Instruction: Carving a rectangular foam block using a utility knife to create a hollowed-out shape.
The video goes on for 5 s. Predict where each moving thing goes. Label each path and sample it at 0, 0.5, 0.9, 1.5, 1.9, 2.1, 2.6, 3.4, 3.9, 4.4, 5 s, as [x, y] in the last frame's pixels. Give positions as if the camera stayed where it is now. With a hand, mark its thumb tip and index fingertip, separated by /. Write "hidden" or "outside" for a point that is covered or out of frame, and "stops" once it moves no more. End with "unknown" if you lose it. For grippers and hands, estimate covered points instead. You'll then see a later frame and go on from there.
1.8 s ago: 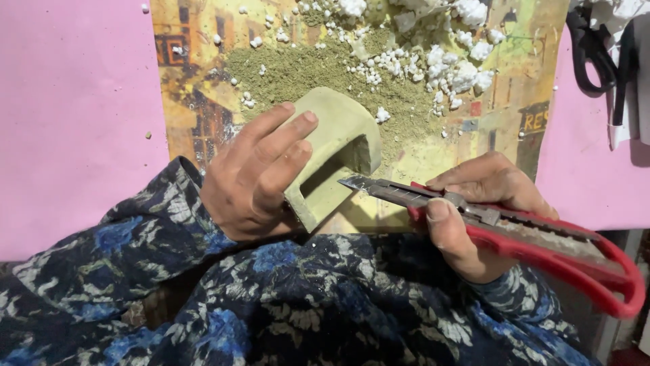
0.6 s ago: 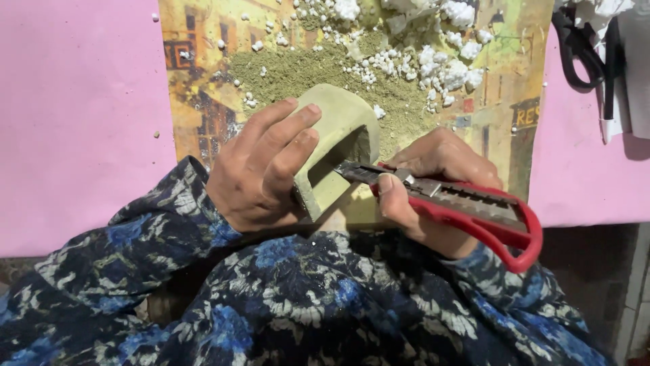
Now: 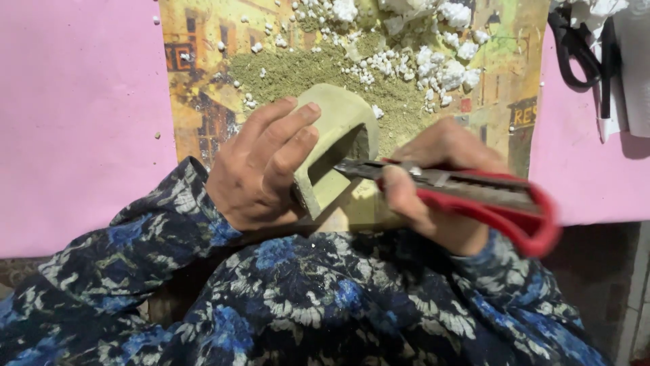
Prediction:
red utility knife: [455, 193] [463, 210] [493, 217] [476, 246] [474, 220] [456, 202] [467, 204] [441, 189] [504, 219] [476, 217] [478, 217]
left hand: [349, 209]/[313, 133] [333, 193]/[309, 130] [330, 186]/[308, 125] [342, 203]/[309, 130] [335, 186]/[312, 126] [336, 194]/[314, 129] [329, 189]/[312, 124] [333, 188]/[310, 130] [326, 187]/[312, 128] [328, 181]/[312, 128] [325, 178]/[309, 124]
right hand: [391, 169]/[414, 171] [389, 173]/[412, 173] [455, 222]/[461, 186] [415, 234]/[421, 195] [410, 202]/[415, 181] [404, 193]/[405, 168] [411, 184]/[411, 168] [390, 173]/[387, 153] [449, 199]/[445, 178] [431, 205]/[429, 181] [431, 204]/[430, 185]

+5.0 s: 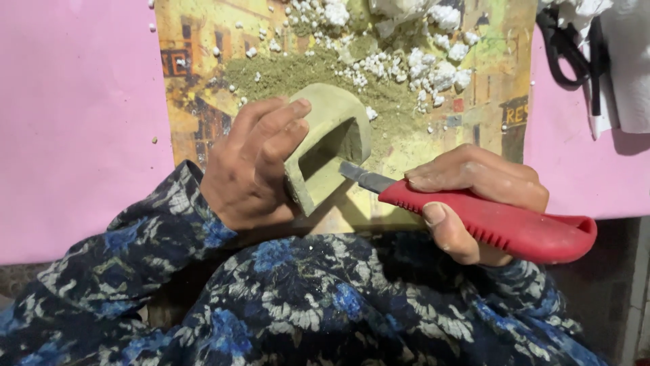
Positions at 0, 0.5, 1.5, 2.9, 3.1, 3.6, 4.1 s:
red utility knife: [472, 213] [478, 212] [475, 210] [493, 220] [475, 212] [480, 211] [475, 216]
left hand: [320, 179]/[303, 125] [317, 181]/[304, 124] [328, 184]/[302, 125] [323, 184]/[299, 123] [328, 189]/[302, 128] [322, 186]/[301, 126] [330, 191]/[301, 129]
right hand: [425, 202]/[424, 183] [439, 197]/[434, 171] [426, 188]/[423, 174] [436, 197]/[431, 178] [424, 196]/[417, 173] [432, 198]/[428, 182] [452, 207]/[433, 189]

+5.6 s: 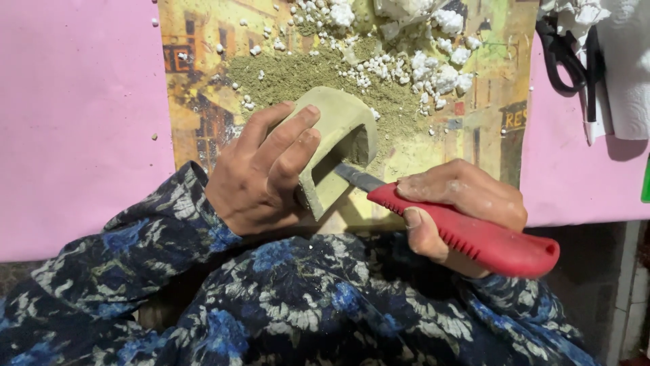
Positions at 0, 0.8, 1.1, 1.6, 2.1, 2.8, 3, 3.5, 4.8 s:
red utility knife: [452, 226] [456, 232] [458, 230] [454, 233] [467, 232] [453, 225] [449, 226] [457, 201] [470, 207]
left hand: [340, 195]/[317, 134] [326, 189]/[314, 129] [332, 190]/[317, 134] [339, 195]/[317, 131] [331, 192]/[315, 134] [336, 195]/[316, 133] [325, 183]/[314, 133] [311, 186]/[312, 131] [326, 186]/[313, 129]
right hand: [413, 205]/[409, 188] [426, 210]/[421, 191] [420, 206]/[414, 190] [418, 217]/[414, 200] [429, 210]/[423, 193] [417, 208]/[412, 190] [411, 210]/[412, 188] [414, 183]/[429, 163] [455, 170]/[455, 194]

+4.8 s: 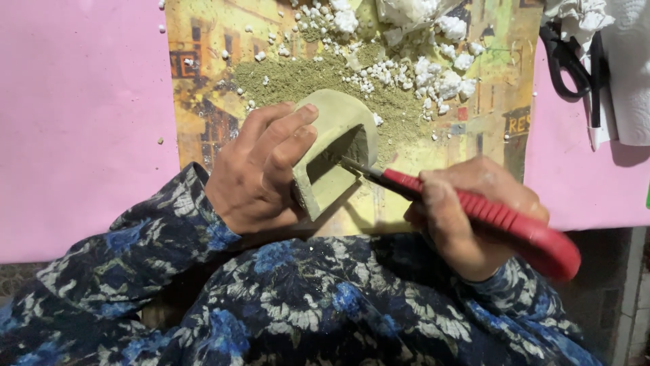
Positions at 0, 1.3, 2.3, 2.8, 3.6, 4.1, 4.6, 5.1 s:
red utility knife: [467, 206] [453, 217] [457, 225] [447, 222] [452, 218] [454, 240] [446, 220] [459, 231]
left hand: [326, 186]/[313, 130] [321, 188]/[315, 131] [309, 185]/[312, 127] [318, 180]/[319, 131] [322, 187]/[314, 130] [321, 187]/[312, 127] [307, 195]/[315, 134] [324, 187]/[310, 125]
right hand: [452, 170]/[452, 193] [410, 210]/[408, 193] [407, 210]/[407, 196] [401, 213]/[400, 190] [412, 205]/[410, 195] [418, 215]/[420, 208] [396, 205]/[397, 187] [423, 217]/[423, 200]

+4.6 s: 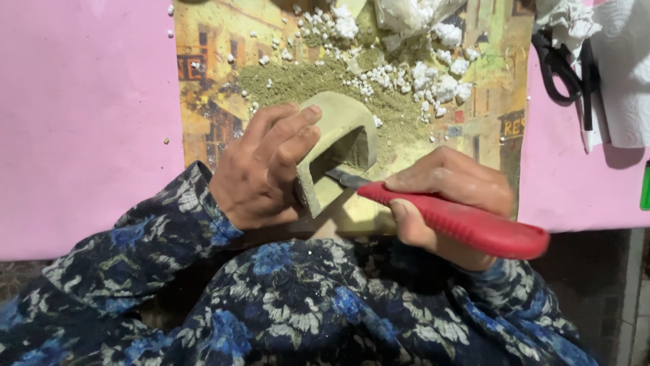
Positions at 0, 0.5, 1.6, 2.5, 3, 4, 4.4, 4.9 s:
hollow green foam block: [334, 149] [332, 146] [333, 147] [334, 147] [334, 146] [333, 145] [328, 85] [321, 49]
red utility knife: [443, 216] [455, 225] [446, 205] [429, 194] [454, 229] [449, 208] [517, 233] [528, 243]
left hand: [307, 194]/[314, 132] [324, 186]/[310, 123] [325, 185]/[314, 128] [306, 194]/[315, 130] [312, 191]/[313, 124] [306, 187]/[311, 124] [320, 138]/[352, 135] [317, 108]/[351, 96]
right hand: [393, 201]/[395, 184] [420, 212]/[420, 196] [406, 180]/[404, 188] [376, 183]/[381, 171] [416, 201]/[418, 202] [396, 207]/[401, 197] [499, 215]/[499, 196] [506, 224]/[501, 200]

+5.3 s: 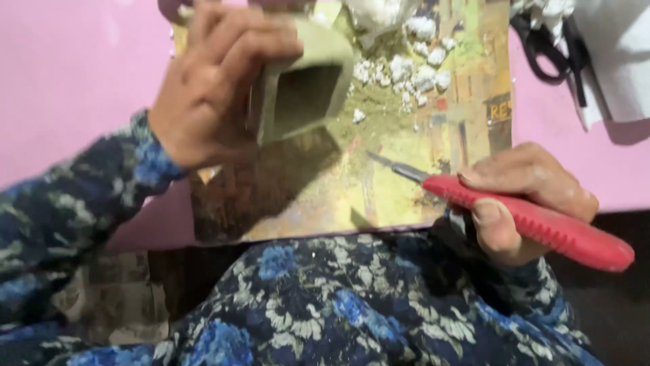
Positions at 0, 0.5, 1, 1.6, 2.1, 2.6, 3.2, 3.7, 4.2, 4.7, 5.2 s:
hollow green foam block: [300, 79] [301, 128] [295, 144] [288, 139] [292, 151] [298, 153] [294, 146] stops
red utility knife: [506, 213] [511, 181] [481, 217] [500, 216] [458, 223] [388, 194] [393, 177] [489, 194] [464, 209] [403, 181] [412, 198]
left hand: [292, 126]/[293, 44] [273, 157]/[284, 83] [264, 170]/[328, 99] [263, 181]/[321, 100] [262, 185]/[333, 114] [269, 186]/[336, 115] [273, 180]/[333, 113] [272, 178]/[333, 109] [273, 178]/[332, 108] [270, 179]/[332, 112] [271, 179]/[330, 113]
right hand: [482, 192]/[478, 175] [517, 194]/[491, 143] [449, 214]/[449, 180] [468, 214]/[479, 189] [419, 221]/[422, 189] [332, 188]/[339, 168] [331, 171]/[338, 155] [505, 220]/[506, 176] [411, 196]/[425, 159] [345, 168]/[375, 152] [343, 172]/[371, 162]

